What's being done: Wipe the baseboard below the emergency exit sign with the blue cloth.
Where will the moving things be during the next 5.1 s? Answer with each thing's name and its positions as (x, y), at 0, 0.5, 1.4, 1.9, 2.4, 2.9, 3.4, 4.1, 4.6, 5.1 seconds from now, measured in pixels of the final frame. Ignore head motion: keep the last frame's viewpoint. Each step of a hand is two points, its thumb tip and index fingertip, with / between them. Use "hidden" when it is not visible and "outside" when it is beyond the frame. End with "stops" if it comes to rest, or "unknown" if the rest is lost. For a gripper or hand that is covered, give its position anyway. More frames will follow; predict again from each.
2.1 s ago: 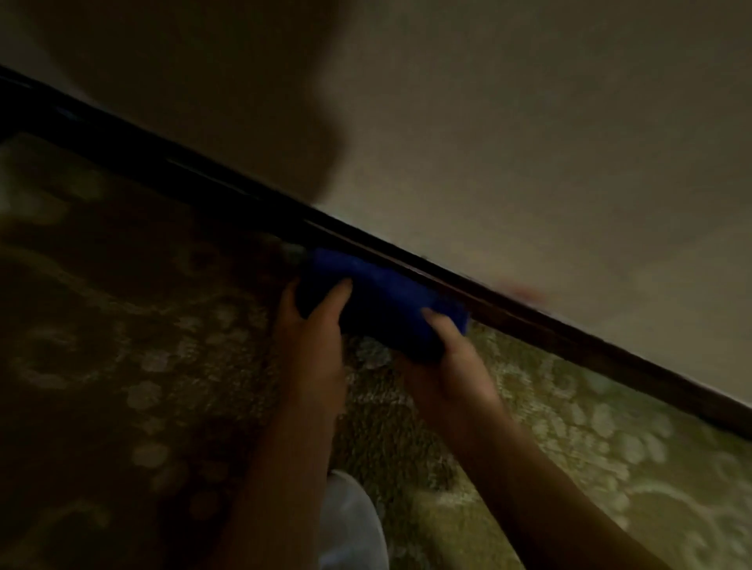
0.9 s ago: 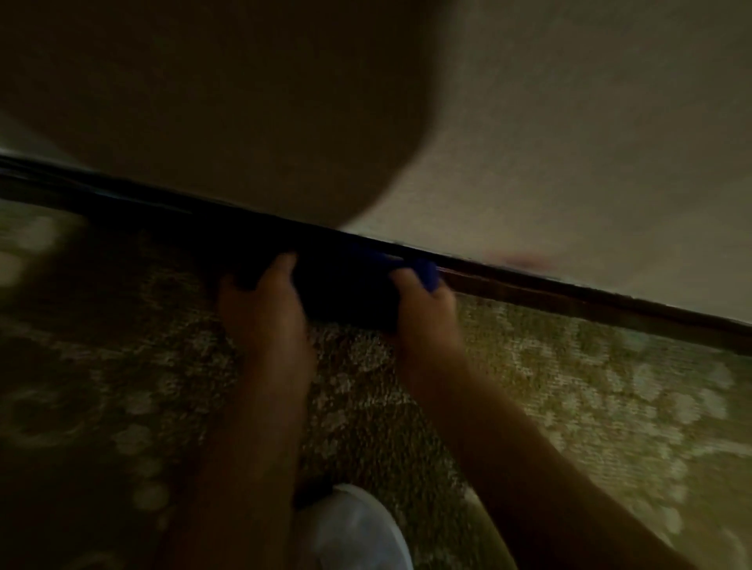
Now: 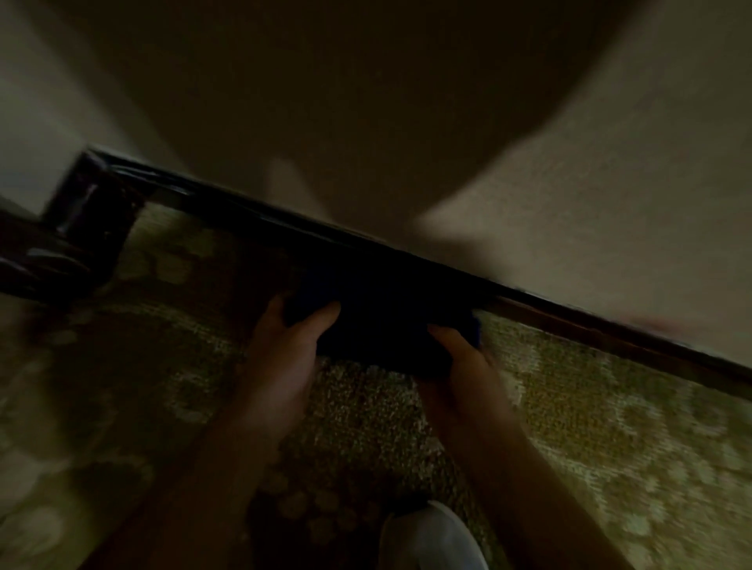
folded blue cloth: (383, 320) (343, 284) (510, 329) (417, 289) (396, 293) (232, 334) (196, 257) (219, 234) (300, 258) (437, 305)
left hand: (337, 297)/(317, 277) (289, 240)/(313, 243) (454, 290)/(424, 277) (373, 242)/(323, 263) (346, 267)/(329, 257) (163, 296)/(202, 294) (129, 226)/(175, 232) (162, 186)/(172, 204) (238, 216)/(216, 241) (381, 271)/(357, 270)
right hand: (424, 327)/(428, 302) (366, 289)/(368, 286) (551, 330)/(535, 319) (472, 287)/(468, 292) (445, 287)/(450, 287) (266, 331)/(269, 322) (215, 265)/(234, 263) (219, 235)/(252, 251) (317, 274)/(329, 279) (467, 311)/(477, 307)

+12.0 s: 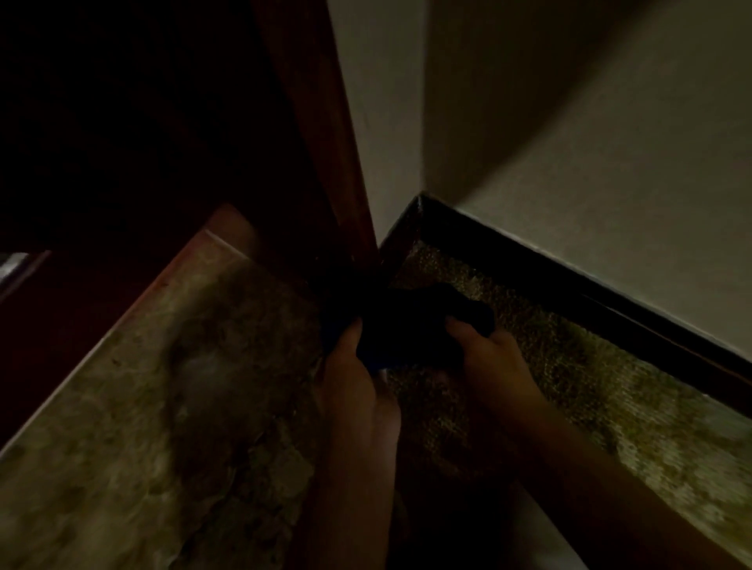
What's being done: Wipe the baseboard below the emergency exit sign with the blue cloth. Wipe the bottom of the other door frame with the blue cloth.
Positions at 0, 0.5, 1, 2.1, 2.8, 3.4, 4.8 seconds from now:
folded blue cloth: (407, 327) (405, 320) (392, 312) (366, 320) (160, 470) outside outside
right hand: (444, 317)/(432, 311) (437, 293)/(435, 281) (413, 275)/(422, 249) (388, 283)/(385, 258) (145, 415)/(201, 334) outside outside

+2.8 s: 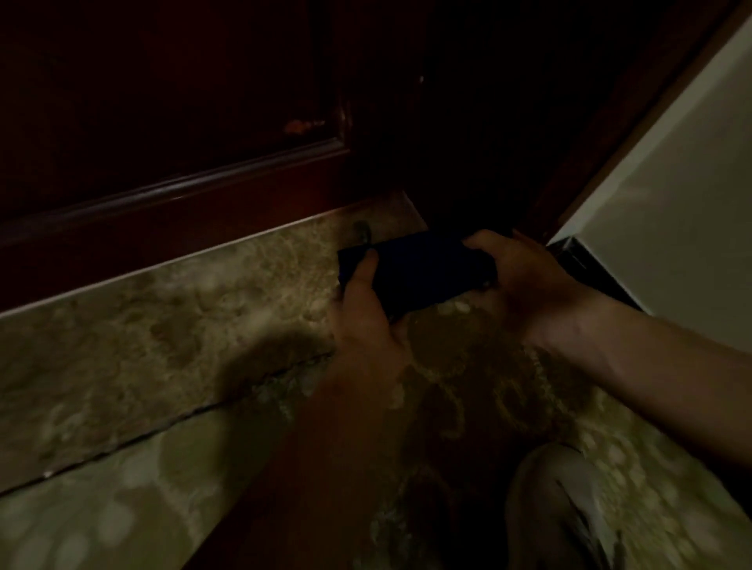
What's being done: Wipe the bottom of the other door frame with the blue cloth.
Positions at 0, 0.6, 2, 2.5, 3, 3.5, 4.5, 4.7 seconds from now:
folded blue cloth: (416, 270) (186, 325) outside outside outside outside outside outside
left hand: (379, 254)/(373, 258) (110, 306)/(120, 319) outside outside outside outside outside outside
right hand: (461, 231)/(471, 221) (230, 293)/(243, 297) outside outside outside outside outside outside

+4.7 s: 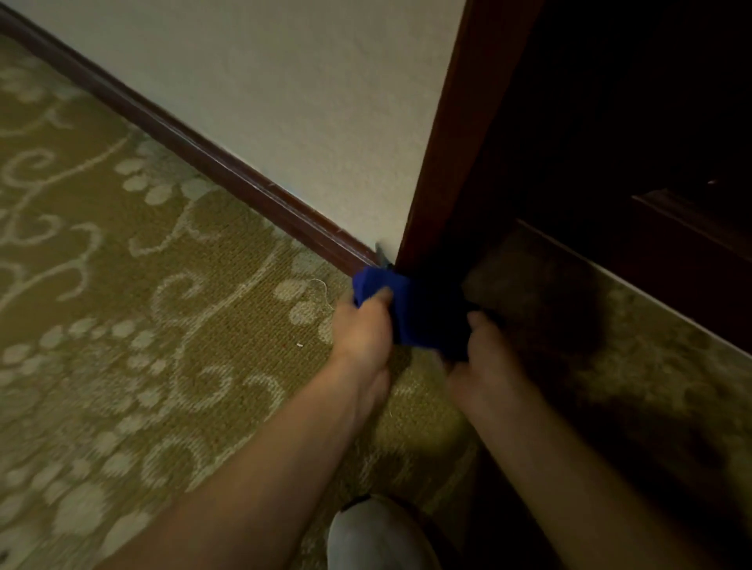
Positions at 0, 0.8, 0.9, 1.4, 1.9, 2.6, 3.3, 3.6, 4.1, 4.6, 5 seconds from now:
folded blue cloth: (425, 310) (330, 320) (335, 309) (279, 307) (331, 290) (330, 277) (293, 248) (286, 235) (246, 205) (254, 209) (249, 221)
left hand: (386, 295)/(387, 284) (295, 272)/(288, 287) (299, 269)/(296, 282) (233, 278)/(247, 277) (293, 270)/(301, 277) (297, 258)/(307, 264) (258, 225)/(262, 243) (264, 213)/(267, 215) (217, 182)/(231, 187) (217, 186)/(229, 197) (216, 204)/(228, 213)
right hand: (459, 309)/(450, 306) (365, 321)/(379, 324) (369, 313)/(376, 314) (316, 313)/(330, 306) (360, 277)/(393, 297) (365, 266)/(371, 267) (327, 240)/(348, 242) (309, 230)/(323, 228) (276, 198)/(296, 207) (282, 205)/(317, 221) (276, 202)/(308, 206)

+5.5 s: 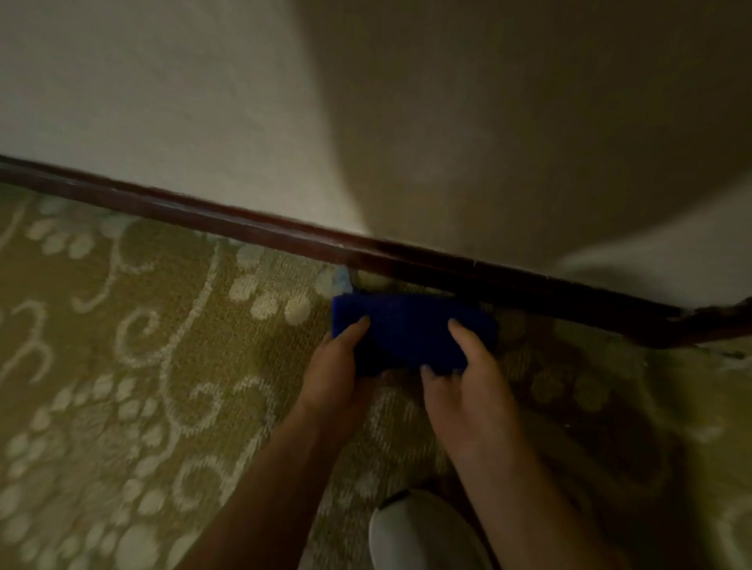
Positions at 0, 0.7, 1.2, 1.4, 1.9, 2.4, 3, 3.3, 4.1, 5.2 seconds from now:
folded blue cloth: (409, 331) (411, 334) (380, 322) (369, 372) (415, 291) (377, 285) (349, 280) (264, 256) (277, 260) (234, 240)
left hand: (367, 320)/(376, 312) (373, 304)/(366, 302) (321, 300)/(319, 300) (310, 363)/(307, 335) (369, 281)/(358, 288) (336, 267)/(329, 280) (307, 271)/(300, 283) (242, 273)/(256, 281) (249, 259)/(254, 257) (188, 208)/(184, 204)
right hand: (440, 338)/(461, 320) (433, 341)/(453, 325) (428, 328)/(438, 309) (430, 371)/(439, 361) (442, 272)/(478, 273) (400, 263)/(401, 257) (370, 254)/(377, 249) (266, 227)/(283, 218) (290, 238)/(290, 229) (268, 241)/(290, 247)

